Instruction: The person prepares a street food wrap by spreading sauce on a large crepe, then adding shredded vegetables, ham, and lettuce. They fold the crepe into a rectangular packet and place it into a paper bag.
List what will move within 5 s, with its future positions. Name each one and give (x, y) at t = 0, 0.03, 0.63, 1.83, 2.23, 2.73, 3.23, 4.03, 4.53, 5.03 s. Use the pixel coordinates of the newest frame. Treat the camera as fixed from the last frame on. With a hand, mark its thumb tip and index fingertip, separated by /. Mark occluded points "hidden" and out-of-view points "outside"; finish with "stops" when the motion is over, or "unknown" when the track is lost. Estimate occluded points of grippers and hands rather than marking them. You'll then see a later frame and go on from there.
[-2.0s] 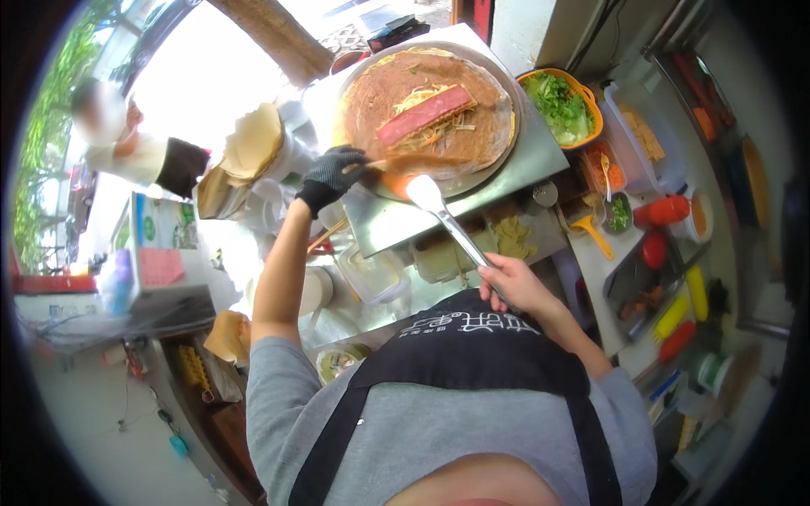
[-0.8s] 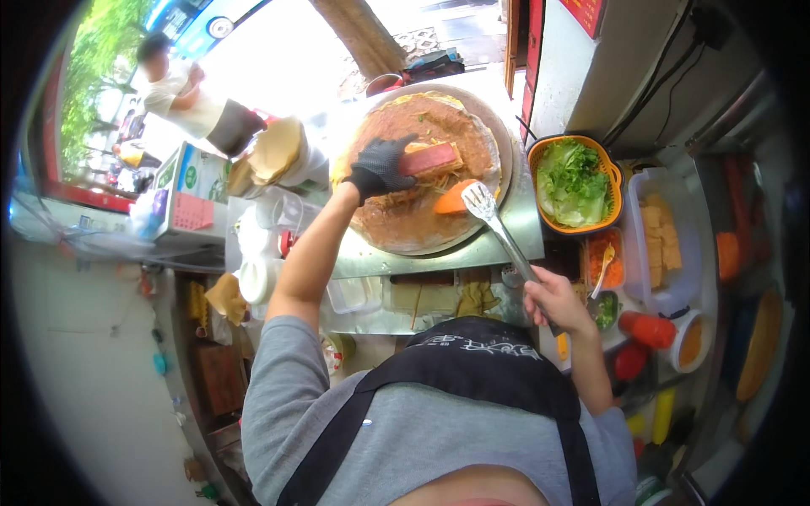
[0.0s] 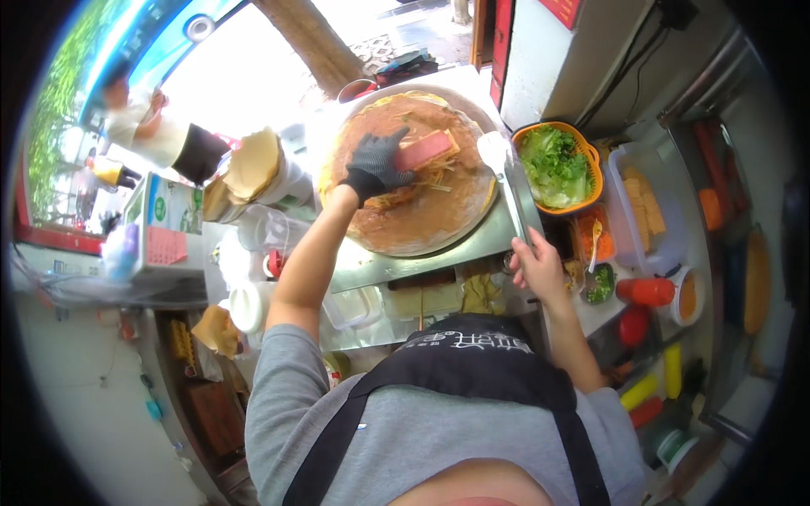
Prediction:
metal tongs: (510, 197) (515, 202) (509, 219) (520, 155) (535, 180) (550, 191) (557, 192) (468, 191) (499, 178) (528, 181)
flat orange meat slice: hidden hidden hidden (461, 152) (466, 172) (497, 157) (502, 142) (393, 170) hidden hidden
left hand: (410, 173)/(404, 127) (412, 176)/(408, 130) (466, 194)/(448, 159) (444, 164)/(435, 164) (457, 172)/(446, 168) (456, 169)/(446, 155) (405, 181)/(402, 137) (377, 166)/(359, 120) (399, 177)/(390, 129) (401, 184)/(401, 140)
right hand: (511, 243)/(509, 231) (517, 245)/(515, 233) (522, 263)/(517, 245) (537, 171)/(529, 175) (563, 193)/(551, 195) (577, 218)/(562, 211) (581, 231)/(566, 220) (490, 211)/(484, 214) (516, 208)/(511, 198) (538, 215)/(532, 210)

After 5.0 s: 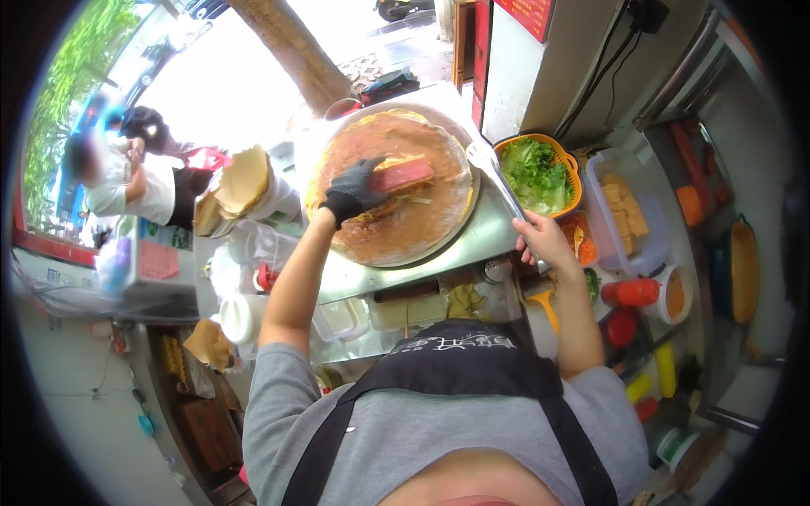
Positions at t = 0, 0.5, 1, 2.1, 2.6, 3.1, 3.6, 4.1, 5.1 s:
metal tongs: (504, 190) (475, 195) (480, 164) (464, 206) (529, 230) (587, 368) hidden hidden hidden
bunch of lettuce leaves: hidden hidden hidden hidden hidden hidden (528, 165) (527, 150) (475, 216)
pink sausage: hidden (428, 140) (413, 131) (393, 177) (395, 175) (399, 172) (379, 181) stops
left hand: (382, 198)/(382, 156) (406, 149)/(416, 132) (404, 152)/(407, 154) (380, 185)/(381, 172) (377, 180)/(372, 173) (375, 180)/(374, 165) (362, 242)/(354, 215) (378, 276)/(371, 256) (472, 243)/(469, 220)
right hand: (515, 221)/(509, 218) (507, 229)/(497, 210) (496, 181)/(490, 188) (498, 213)/(474, 226) (527, 284)/(529, 263) (566, 385)/(583, 388) (539, 187)/(542, 180) (537, 143)/(538, 138) (501, 203)/(512, 192)

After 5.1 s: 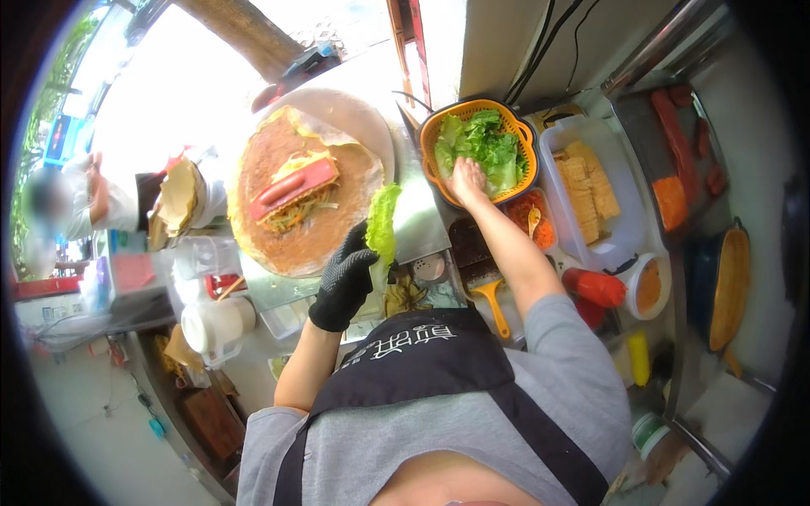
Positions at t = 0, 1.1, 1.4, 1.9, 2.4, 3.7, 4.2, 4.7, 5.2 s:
bunch of lettuce leaves: (381, 225) (325, 265) (356, 267) (320, 287) (315, 311) (268, 363) (279, 178) (292, 171) (299, 174)
left hand: (380, 257)/(383, 223) (329, 297)/(329, 268) (349, 293)/(334, 253) (322, 300)/(313, 258) (331, 321)/(299, 262) (277, 367)/(273, 353) (284, 168)/(290, 147) (293, 176)/(296, 143) (297, 182)/(303, 175)
right hand: (448, 178)/(460, 165) (489, 155)/(496, 151) (401, 180)/(401, 175) (322, 245)/(326, 257) (317, 312)/(311, 292) (319, 177)/(309, 158) (281, 150)/(291, 131) (306, 160)/(313, 140) (310, 158)/(306, 142)

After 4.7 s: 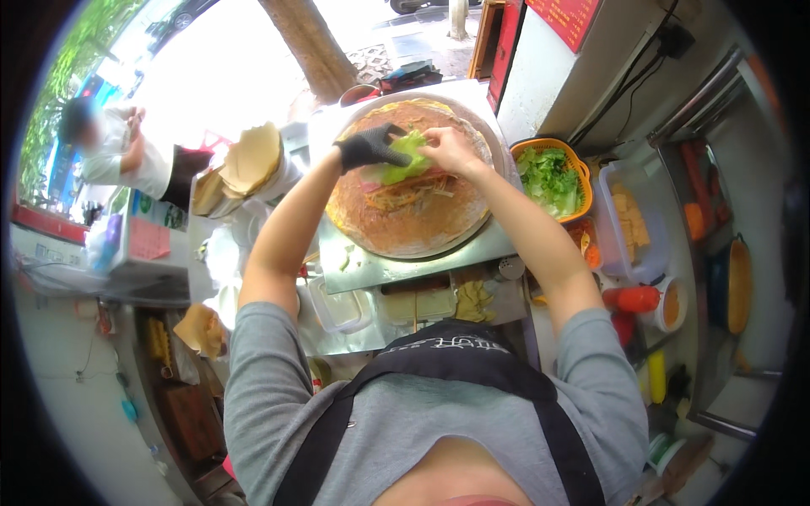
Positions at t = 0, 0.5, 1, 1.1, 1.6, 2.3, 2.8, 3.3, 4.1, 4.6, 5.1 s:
metal tongs: hidden hidden hidden hidden (588, 363) (533, 228) (537, 210) (480, 200) (453, 140) (471, 194) (466, 198)
large filled crepe: (408, 180) (408, 180) (408, 180) (408, 180) (408, 180) (408, 180) (408, 180) (410, 172) (399, 160) (397, 158) (395, 154)
bunch of lettuce leaves: (405, 158) (417, 161) (410, 162) (413, 159) (398, 157) (418, 163) (418, 165) (410, 174) hidden hidden hidden
left hand: (406, 163)/(403, 137) (406, 170)/(410, 165) (403, 174)/(405, 164) (402, 171)/(405, 161) (384, 168)/(388, 160) (415, 167)/(406, 164) (411, 166)/(409, 157) (406, 169)/(409, 166) (426, 201)/(420, 172) (432, 187)/(419, 163) (420, 166)/(410, 147)
right hand: (418, 152)/(422, 138) (424, 151)/(423, 136) (424, 168)/(414, 157) (427, 167)/(419, 157) (579, 352)/(598, 350) (555, 270)/(567, 239) (589, 223)/(570, 205) (527, 198)/(507, 185) (494, 139)/(479, 129) (492, 209)/(476, 216) (472, 218)/(464, 216)

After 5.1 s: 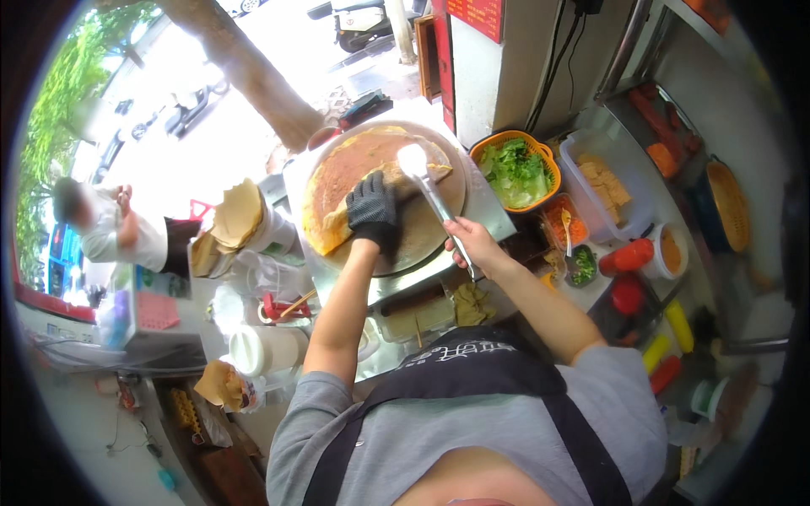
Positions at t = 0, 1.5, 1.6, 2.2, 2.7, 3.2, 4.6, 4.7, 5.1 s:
metal tongs: (437, 205) (460, 217) (476, 236) (472, 215) (453, 254) (479, 249) (467, 162) (470, 182) (417, 194)
large filled crepe: (370, 183) (356, 189) (360, 190) (377, 205) (389, 205) (390, 208) (389, 193) (385, 200) (400, 211)
left hand: (391, 187)/(378, 172) (402, 194)/(400, 170) (394, 204)/(397, 176) (429, 180)/(414, 157) (398, 206)/(419, 158) (396, 210)/(416, 160) (398, 196)/(403, 176) (388, 214)/(396, 197) (394, 247)/(404, 222)
right hand: (446, 222)/(440, 223) (479, 249)/(474, 227) (486, 256)/(478, 255) (485, 246)/(483, 233) (486, 275)/(470, 247) (533, 265)/(515, 249) (494, 180)/(484, 170) (505, 200)/(492, 189) (460, 198)/(444, 186)

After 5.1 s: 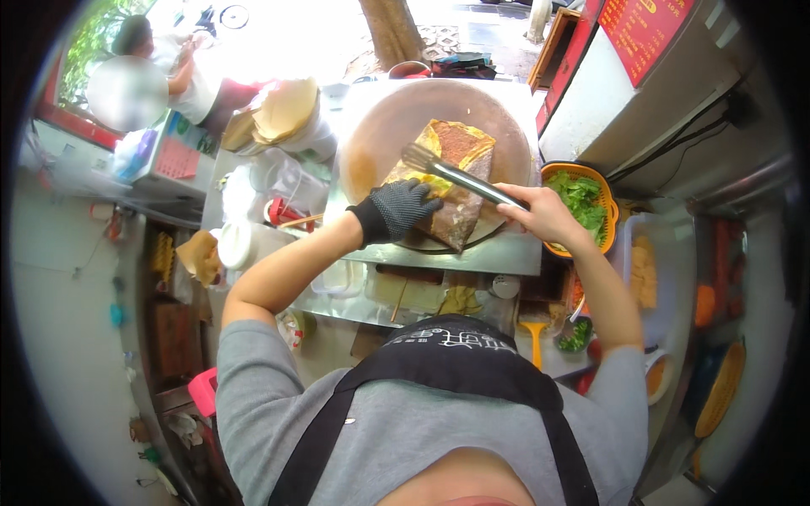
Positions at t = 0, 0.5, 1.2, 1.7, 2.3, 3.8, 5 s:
metal tongs: (466, 181) (468, 212) (480, 223) (500, 241) (582, 294) hidden hidden
large filled crepe: (443, 183) (442, 192) (441, 201) (427, 188) (442, 176) (433, 177) (438, 168)
metal scraper with dark handle: hidden hidden hidden hidden hidden (583, 333) (460, 192)
left hand: (416, 219)/(439, 200) (420, 249)/(440, 213) (421, 240)/(437, 220) (424, 205)/(445, 171) (436, 197)/(454, 167) (413, 194)/(398, 162) (440, 192)/(420, 153)
right hand: (505, 210)/(496, 188) (499, 253)/(499, 223) (504, 269)/(506, 246) (518, 292)/(516, 274) (542, 340)/(558, 324) (605, 349)/(606, 341) (459, 185)/(468, 177)

